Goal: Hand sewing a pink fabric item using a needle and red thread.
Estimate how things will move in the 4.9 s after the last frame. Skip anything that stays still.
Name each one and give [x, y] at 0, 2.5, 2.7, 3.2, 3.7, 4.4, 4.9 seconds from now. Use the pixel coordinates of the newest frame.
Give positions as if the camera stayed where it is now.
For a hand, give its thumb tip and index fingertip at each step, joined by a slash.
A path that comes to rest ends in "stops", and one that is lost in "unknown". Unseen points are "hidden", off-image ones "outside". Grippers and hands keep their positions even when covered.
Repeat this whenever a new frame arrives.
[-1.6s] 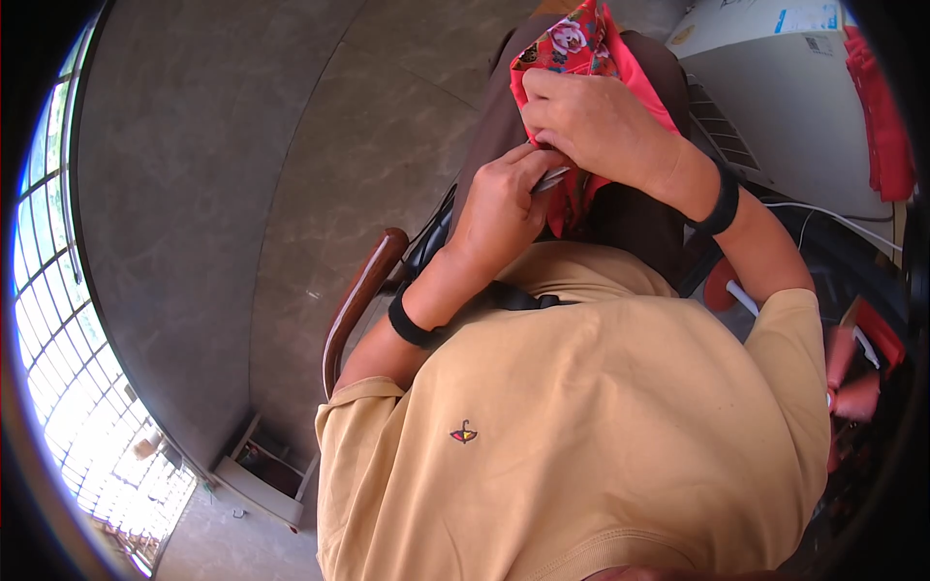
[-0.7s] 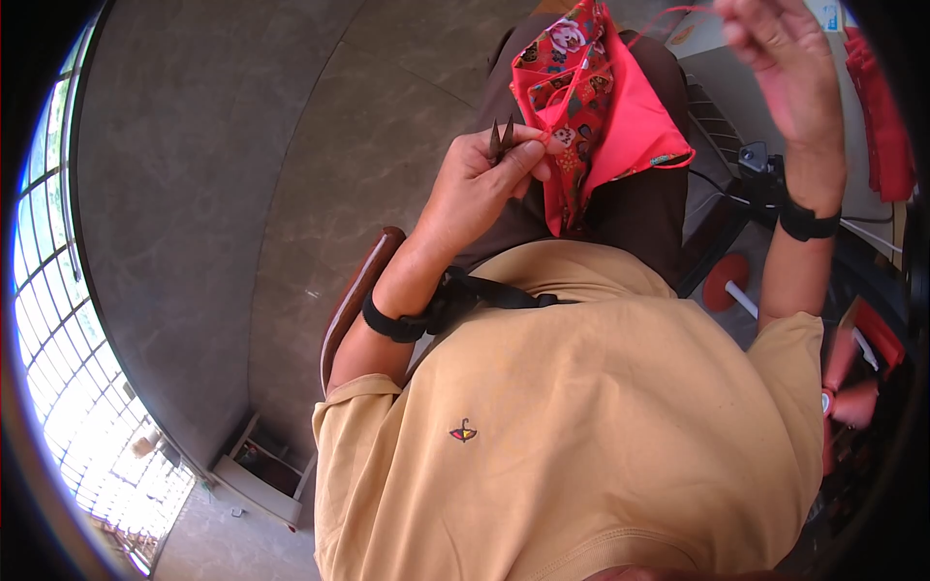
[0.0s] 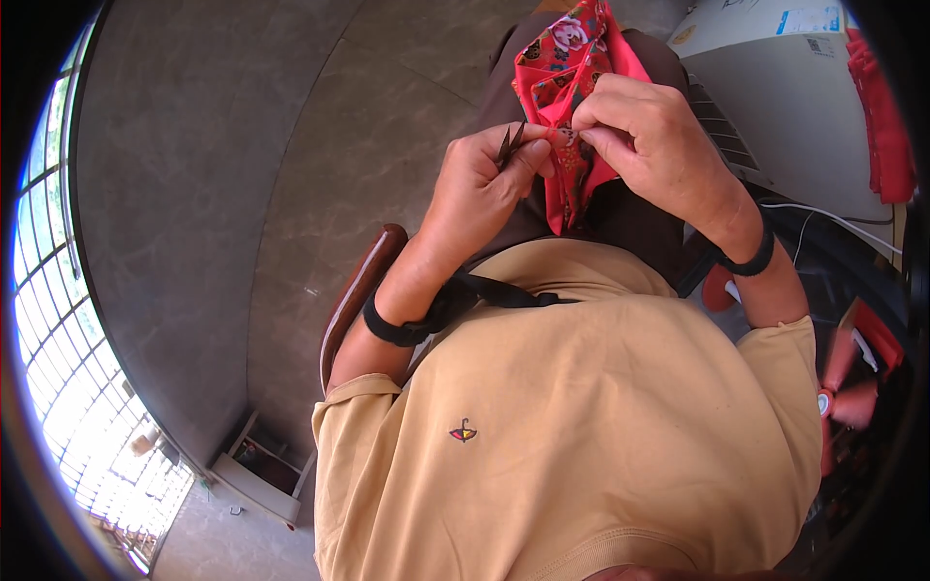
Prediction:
pink floral fabric item: [571, 90] [612, 108] [615, 104] [612, 101] [606, 104] stops
metal thread snips: [507, 151] [570, 164] [573, 170] [590, 205] [625, 210] [673, 217] [676, 215]
needle with red thread: [573, 134] [743, 120] [670, 119] [627, 188] [689, 196] [683, 210] [681, 208]
left hand: [545, 145]/[561, 141] [608, 166]/[623, 171] [610, 173]/[623, 171] [616, 215]/[617, 198] [649, 208]/[658, 199] [674, 227]/[684, 202] [673, 224]/[682, 203]
right hand: [594, 125]/[591, 124] [762, 123]/[759, 123] [677, 129]/[675, 116] [631, 173]/[624, 190] [692, 204]/[689, 211] [680, 219]/[675, 225] [670, 220]/[667, 230]

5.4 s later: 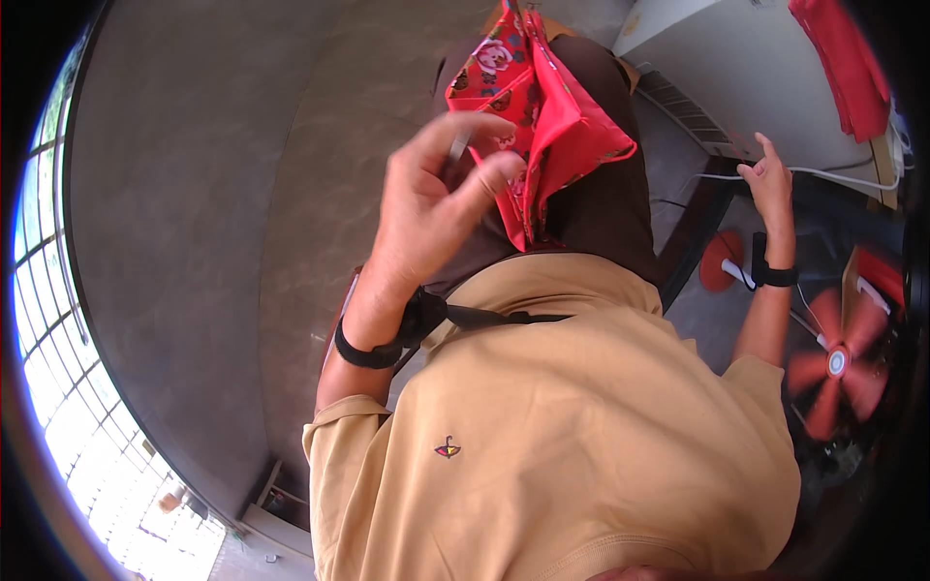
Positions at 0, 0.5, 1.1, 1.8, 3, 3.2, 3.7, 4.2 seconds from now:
pink floral fabric item: [541, 116] [543, 118] [540, 110] [536, 109] [555, 131] [551, 131] [542, 128] [525, 111]
metal thread snips: [455, 155] [484, 148] [503, 148] [499, 149] [497, 140] [479, 136] [461, 130] [462, 138]
needle with red thread: [614, 160] [582, 108] [541, 133] [540, 132] [527, 50] [494, 42] [515, 97] [531, 145]
left hand: [515, 159]/[510, 132] [513, 135]/[504, 123] [532, 139]/[524, 126] [533, 139]/[522, 127] [527, 132]/[526, 122] [514, 124]/[512, 112] [499, 119]/[505, 112] [500, 132]/[510, 120]
right hand: [744, 155]/[751, 132] [591, 96]/[596, 88] [559, 132]/[558, 125] [560, 131]/[562, 129] [518, 37]/[530, 44] outside outside [536, 143]/[553, 137]

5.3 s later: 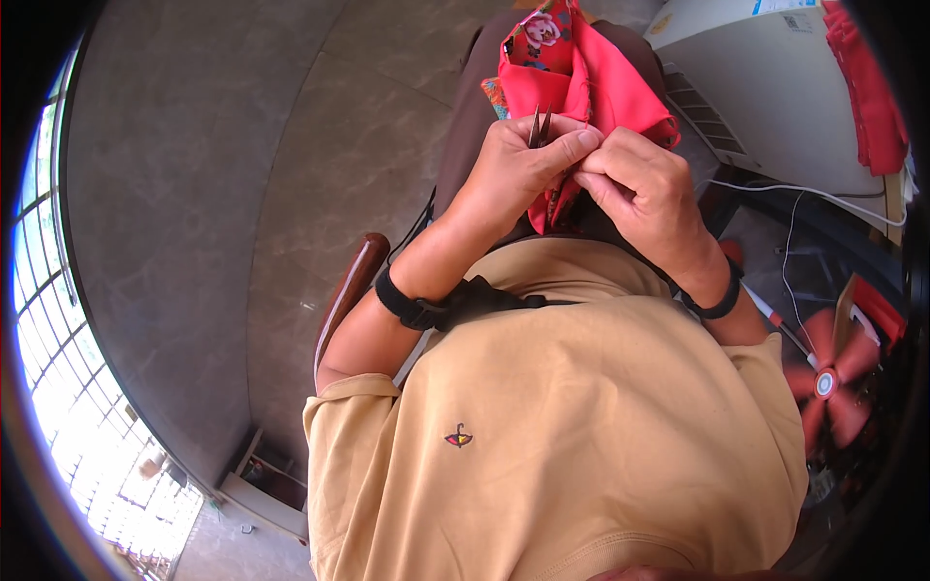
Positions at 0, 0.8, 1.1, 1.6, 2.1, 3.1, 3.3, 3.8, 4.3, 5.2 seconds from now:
pink floral fabric item: [577, 94] [574, 93] [572, 95] [571, 95] [560, 83] [555, 82] [554, 83] [564, 106] [563, 101] [556, 99]
metal thread snips: [539, 135] [529, 149] [516, 152] [507, 160] [487, 184] [495, 153] [488, 147] [494, 141] [500, 143] [491, 128]
needle with red thread: [578, 170] [555, 271] [559, 244] [583, 169] [541, 136] [540, 128] [543, 127] [592, 139] [574, 153] [583, 78]
left hand: [595, 129]/[601, 141] [574, 115]/[589, 130] [557, 115]/[580, 125] [541, 123]/[564, 138] [520, 140]/[538, 157] [534, 142]/[538, 147] [528, 134]/[542, 144] [541, 136]/[551, 140] [538, 144]/[554, 145] [537, 116]/[544, 133]
right hand: [588, 170]/[592, 163] [557, 304]/[566, 298] [563, 269]/[567, 266] [591, 168]/[592, 170] [552, 137]/[552, 131] [552, 117]/[538, 104] [556, 120]/[534, 96] [604, 143]/[589, 116] [574, 153]/[575, 151] [586, 79]/[583, 80]

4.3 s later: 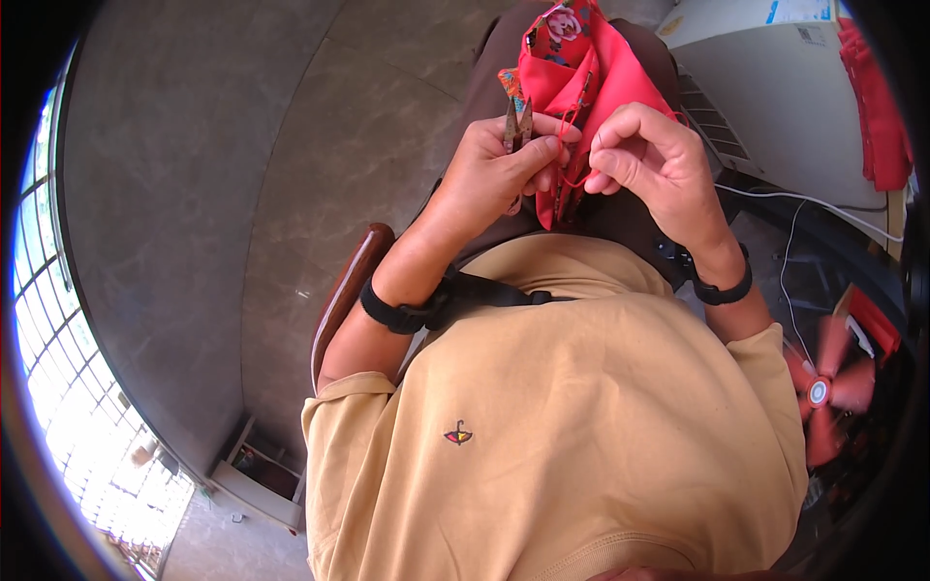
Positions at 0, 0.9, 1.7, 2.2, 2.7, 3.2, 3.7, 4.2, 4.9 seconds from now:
pink floral fabric item: [584, 99] [578, 96] [571, 85] [571, 88] [573, 103] [567, 85] [564, 90] [591, 97] [587, 97]
metal thread snips: [517, 138] [510, 121] [511, 142] [511, 137] [491, 126] [499, 132] [513, 127] [517, 128] [509, 106]
needle with red thread: [596, 153] [608, 77] [564, 125] [547, 110] [595, 51] [551, 109] [566, 98] [613, 10] outside
left hand: [557, 141]/[572, 143] [559, 113]/[564, 130] [555, 135]/[554, 138] [555, 133]/[554, 138] [545, 124]/[549, 136] [545, 130]/[544, 131] [568, 126]/[567, 130] [570, 126]/[583, 118] [549, 107]/[566, 115]
right hand: [597, 153]/[597, 151] [612, 79]/[608, 79] [583, 123]/[581, 115] [550, 104]/[538, 103] [603, 46]/[592, 50] [585, 112]/[575, 104] [570, 88]/[562, 89] outside outside

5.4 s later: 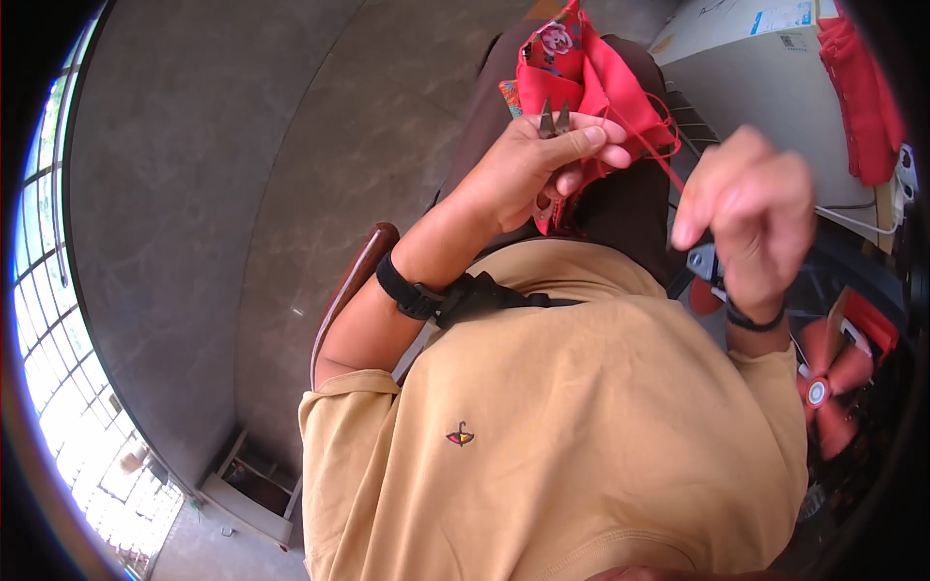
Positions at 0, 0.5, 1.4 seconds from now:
metal thread snips: [551, 145] [597, 190] [620, 206]
needle with red thread: [680, 192] [663, 182] [649, 200]
left hand: [600, 122]/[618, 132] [645, 178]/[654, 198] [633, 218]/[632, 190]
right hand: [722, 218]/[721, 204] [675, 177]/[673, 176] [651, 208]/[649, 211]

